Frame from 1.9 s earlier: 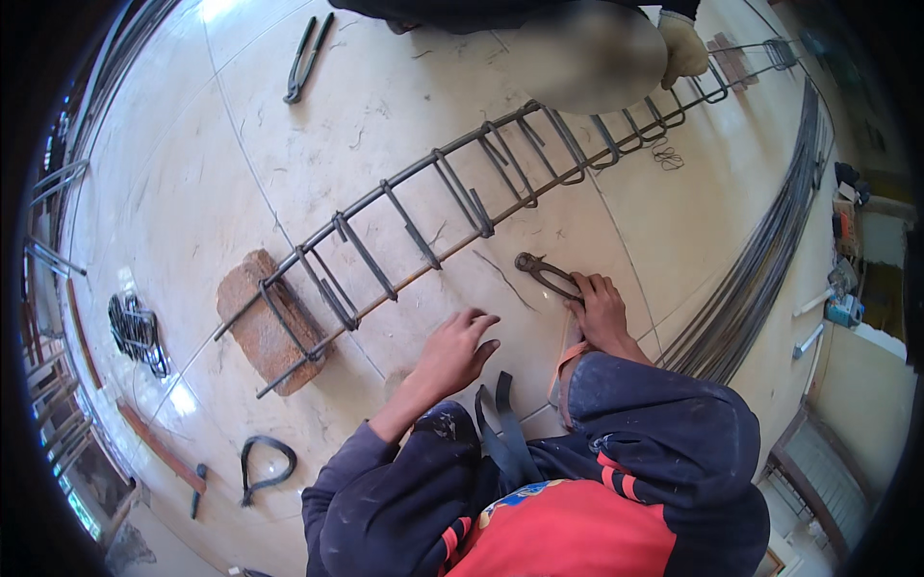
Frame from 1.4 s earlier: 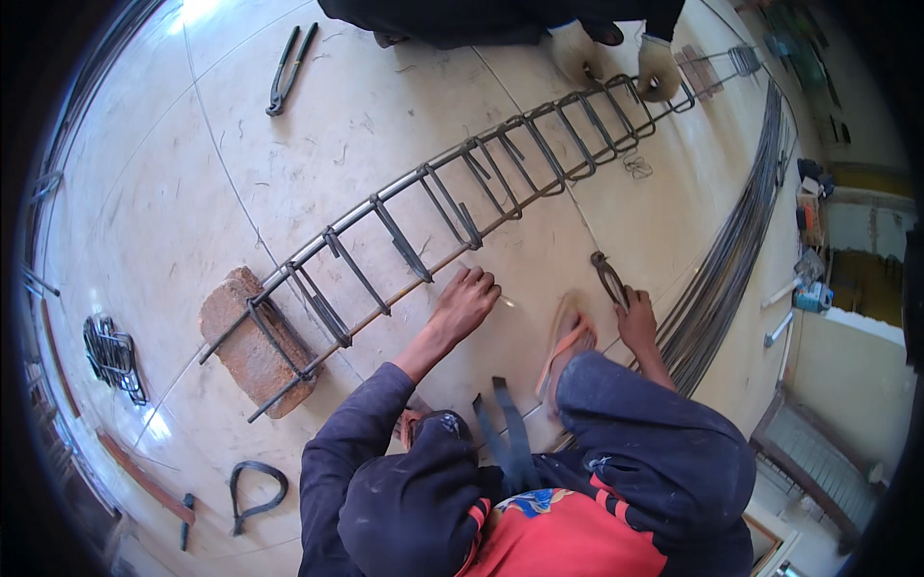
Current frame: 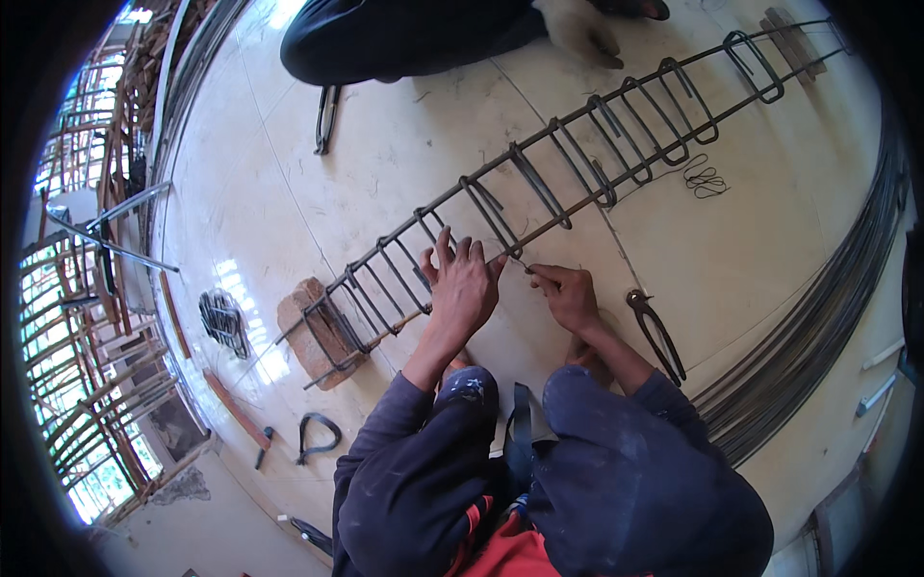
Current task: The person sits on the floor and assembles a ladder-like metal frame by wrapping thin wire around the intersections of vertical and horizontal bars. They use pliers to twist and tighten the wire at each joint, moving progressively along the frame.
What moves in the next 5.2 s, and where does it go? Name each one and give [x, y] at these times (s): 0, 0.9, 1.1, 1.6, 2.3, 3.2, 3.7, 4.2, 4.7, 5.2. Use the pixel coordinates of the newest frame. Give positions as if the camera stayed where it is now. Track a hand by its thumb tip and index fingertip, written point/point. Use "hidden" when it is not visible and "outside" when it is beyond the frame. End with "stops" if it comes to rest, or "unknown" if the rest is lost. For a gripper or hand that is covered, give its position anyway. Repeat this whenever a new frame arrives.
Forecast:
short thin tie wire: [523, 264] [518, 270] [514, 268] [511, 262] [514, 250] [510, 240] [514, 258] [516, 254] [511, 257] [513, 263]
left hand: [497, 262]/[477, 247] [508, 261]/[501, 256] [511, 261]/[504, 256] [513, 264]/[506, 252] [514, 262]/[507, 251] [517, 257]/[508, 252] [515, 256]/[505, 253] [516, 254]/[505, 248] [513, 258]/[506, 247] [516, 277]/[515, 255]
right hand: [536, 279]/[529, 267] [532, 288]/[528, 277] [529, 285]/[530, 277] [529, 265]/[526, 257] [526, 244]/[531, 241] [523, 242]/[521, 231] [552, 270]/[538, 244] [530, 260]/[527, 251] [525, 269]/[523, 257] [527, 277]/[521, 262]

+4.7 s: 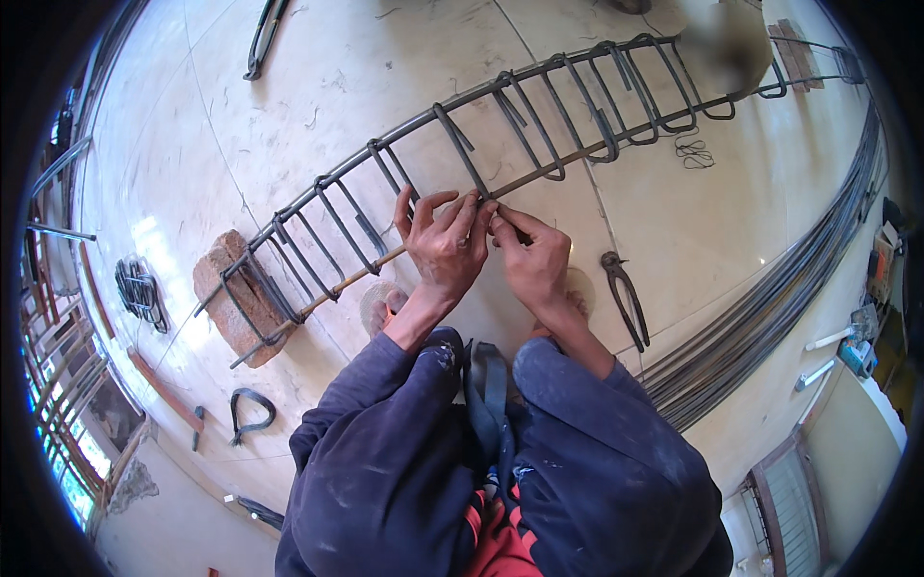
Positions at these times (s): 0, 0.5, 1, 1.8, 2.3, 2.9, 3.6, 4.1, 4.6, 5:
left hand: [485, 206]/[478, 192] [484, 228]/[490, 203] [491, 219]/[493, 199] [490, 215]/[494, 201] [483, 214]/[486, 208] [486, 213]/[480, 208] [483, 267]/[485, 237] [480, 206]/[510, 211] [490, 224]/[504, 230] [456, 192]/[466, 171]
right hand: [498, 220]/[495, 206] [502, 230]/[493, 210] [521, 251]/[506, 212] [497, 196]/[507, 200] [492, 208]/[498, 196] [508, 217]/[507, 211] [493, 214]/[503, 221] [515, 205]/[502, 216] [512, 204]/[507, 220] [594, 257]/[606, 244]

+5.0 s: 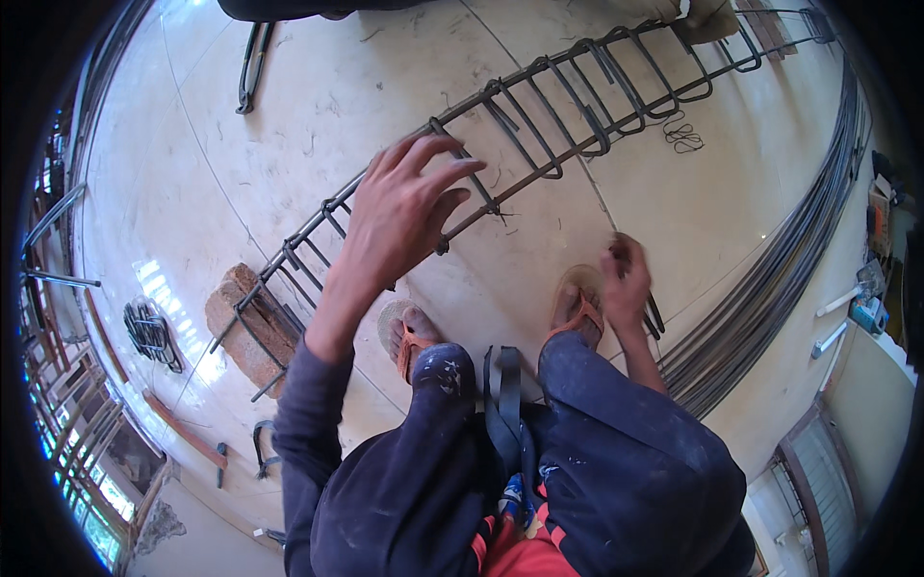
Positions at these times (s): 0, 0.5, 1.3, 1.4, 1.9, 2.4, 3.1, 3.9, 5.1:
dark steel pincer pliers: [640, 288] [629, 281] [611, 272] [615, 271] [593, 270] [579, 260] [563, 224] [542, 242] [512, 249]
short thin tie wire: [498, 215] [498, 215] [514, 210] [512, 209] [511, 208] [517, 208] [531, 201] [527, 205] [488, 211]
left hand: [461, 202]/[469, 180] [484, 224]/[489, 209] [497, 210]/[506, 202] [494, 208]/[503, 204] [493, 210]/[503, 202] [507, 215]/[536, 201] [515, 213]/[545, 203] [527, 219]/[542, 226] [479, 198]/[484, 184]
right hand: [600, 251]/[610, 237] [625, 299]/[641, 277] [617, 285]/[623, 278] [619, 282]/[625, 276] [593, 308]/[595, 280] [594, 297]/[586, 272] [616, 256]/[599, 238] [602, 271]/[591, 261] [522, 280]/[515, 260]

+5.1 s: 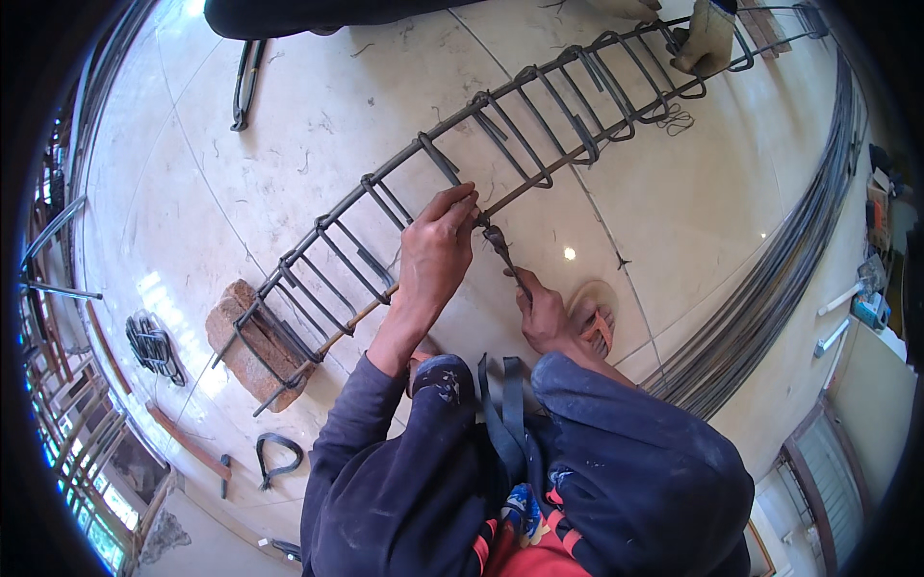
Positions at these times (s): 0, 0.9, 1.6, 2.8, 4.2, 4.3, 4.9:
dark steel pincer pliers: [507, 260] [520, 279] [539, 263] stops
short thin tie wire: [484, 222] [494, 223] [519, 217] [513, 218] [513, 216] [514, 218] [509, 227]
left hand: [472, 211]/[476, 197] [501, 281]/[483, 252] [559, 238]/[542, 263] [489, 234]/[495, 201] [499, 228]/[497, 206] stops
right hand: [519, 290]/[512, 271] [531, 302]/[509, 313] [552, 302]/[557, 294] [571, 286]/[533, 319] [567, 310]/[564, 266] [574, 314]/[569, 266] [576, 310]/[565, 265]

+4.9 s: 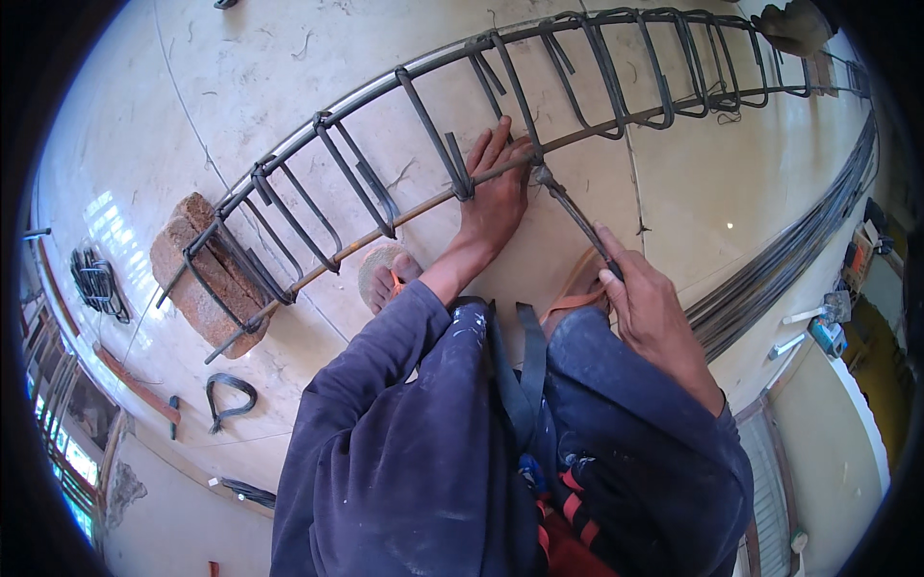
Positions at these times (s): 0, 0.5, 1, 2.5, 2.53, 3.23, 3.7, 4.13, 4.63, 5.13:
dark steel pincer pliers: [577, 219] [596, 209] [588, 216] [583, 221] [581, 219] [586, 228] [595, 218] [583, 227] [595, 208] [590, 226]
short thin tie wire: [536, 167] [545, 174] [551, 172] [544, 160] [542, 161] [553, 157] [560, 151] [551, 150] [556, 145] [565, 146]
right hand: [607, 278]/[604, 226] [618, 270]/[619, 219] [619, 277]/[616, 223] [588, 281]/[605, 231] [592, 279]/[609, 228] [608, 253]/[572, 265] [605, 274]/[612, 234] [613, 262]/[579, 257] [606, 267]/[623, 223] [609, 267]/[581, 251]

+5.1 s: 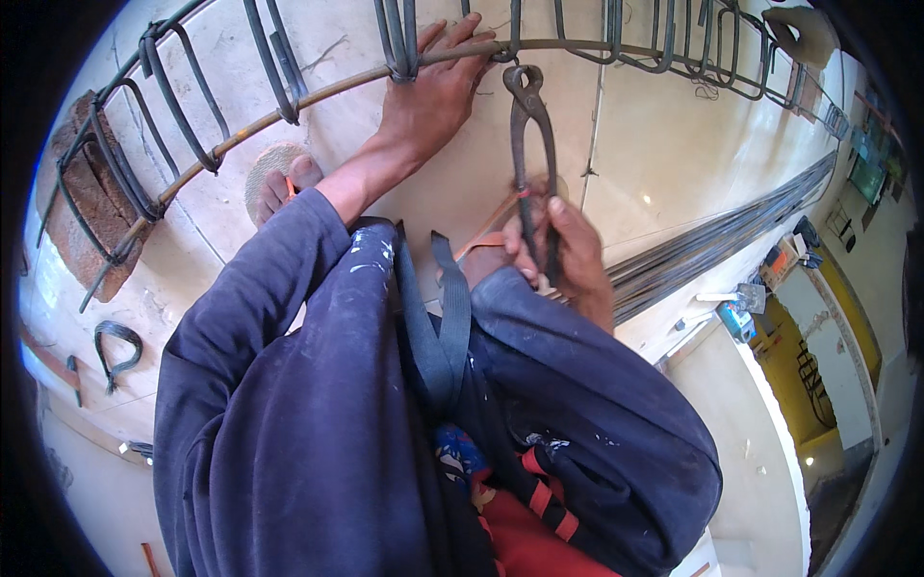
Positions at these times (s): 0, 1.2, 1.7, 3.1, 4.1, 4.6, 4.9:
dark steel pincer pliers: [534, 149] [539, 131] [538, 139] [527, 140] [520, 133] [508, 143] [498, 136]
short thin tie wire: [515, 62] [504, 59] [502, 58] [505, 59] [495, 60] [493, 60] [484, 57]
left hand: [479, 66]/[489, 46] [463, 67]/[476, 46] [453, 70]/[473, 47] [452, 68]/[471, 45] [549, 129]/[539, 156] [577, 130]/[535, 154] [559, 119]/[526, 147]
right hand: [553, 197]/[517, 176] [533, 209]/[558, 158] [545, 215]/[544, 164] [541, 176]/[514, 200] [534, 217]/[527, 194] [533, 202]/[503, 235] [510, 217]/[504, 206]

